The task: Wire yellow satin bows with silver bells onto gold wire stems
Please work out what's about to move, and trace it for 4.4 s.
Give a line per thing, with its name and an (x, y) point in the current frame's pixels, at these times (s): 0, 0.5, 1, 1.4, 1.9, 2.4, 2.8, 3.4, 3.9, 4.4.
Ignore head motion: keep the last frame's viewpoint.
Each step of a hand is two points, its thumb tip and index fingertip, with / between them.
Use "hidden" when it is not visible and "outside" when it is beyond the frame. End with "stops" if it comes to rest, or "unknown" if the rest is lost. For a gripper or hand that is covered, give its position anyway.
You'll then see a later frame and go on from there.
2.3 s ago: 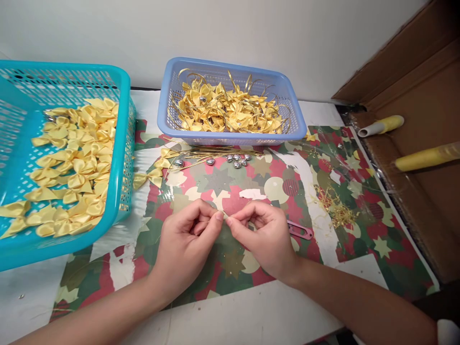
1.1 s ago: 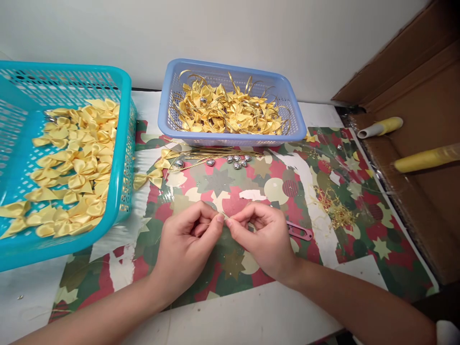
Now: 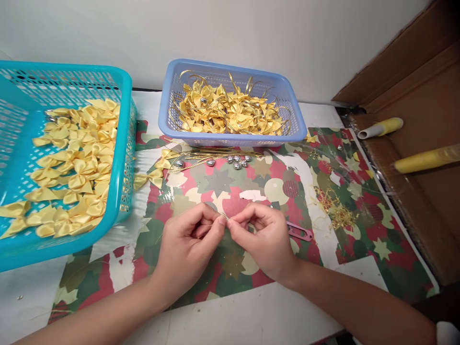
left hand: (220, 218)/(215, 239) (220, 216)/(216, 237) (221, 218)/(217, 237) (223, 218)/(224, 230) (222, 217)/(223, 231) (223, 219)/(222, 231) (225, 217)/(224, 228) (223, 217)/(222, 229) stops

